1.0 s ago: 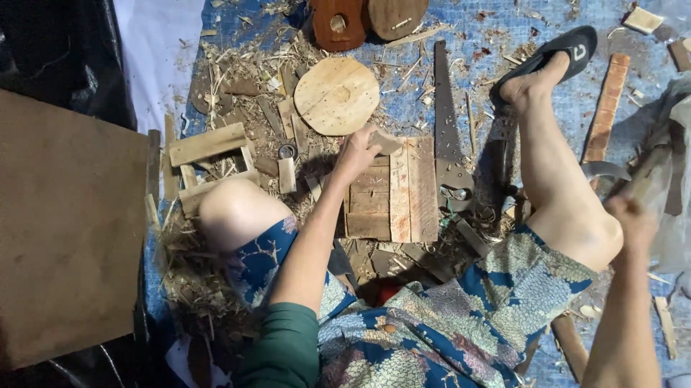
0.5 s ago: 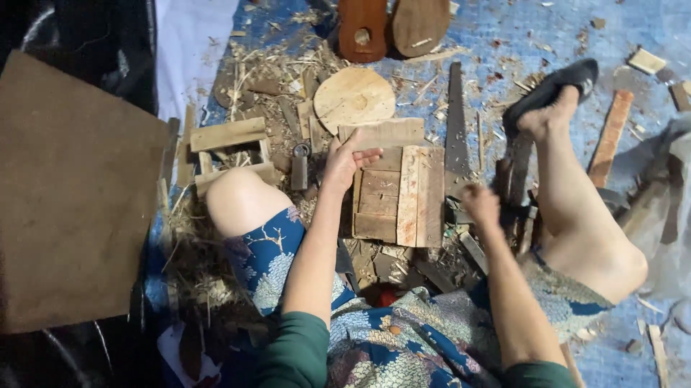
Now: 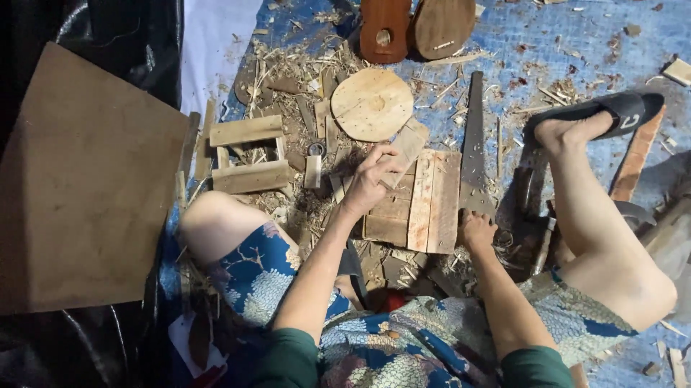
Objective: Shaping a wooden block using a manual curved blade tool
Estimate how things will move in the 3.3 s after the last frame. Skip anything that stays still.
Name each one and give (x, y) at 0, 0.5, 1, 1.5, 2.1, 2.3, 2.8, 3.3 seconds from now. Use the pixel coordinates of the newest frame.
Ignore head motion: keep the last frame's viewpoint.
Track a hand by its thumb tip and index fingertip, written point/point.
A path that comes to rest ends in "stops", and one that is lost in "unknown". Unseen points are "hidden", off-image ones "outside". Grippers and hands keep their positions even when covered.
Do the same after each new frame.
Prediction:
small flat wooden plank: (402, 152) (420, 170) (417, 166) (433, 161) (420, 156) stops
hand saw with wooden handle: (474, 160) (488, 155) (488, 154) (502, 154) (498, 151) (485, 145) (468, 148) (463, 150)
left hand: (400, 174)/(406, 171) (414, 185)/(424, 182) (397, 178)/(406, 162) (438, 171)/(435, 146) (407, 140)/(393, 144) (433, 160)/(429, 141) (451, 159)/(444, 145) (446, 152)/(438, 147)
right hand: (467, 219)/(466, 217) (482, 192)/(489, 203) (480, 201)/(486, 206) (493, 198)/(488, 212) (487, 204)/(481, 217) (485, 204)/(476, 224) (479, 218)/(468, 241) (476, 220)/(466, 244)

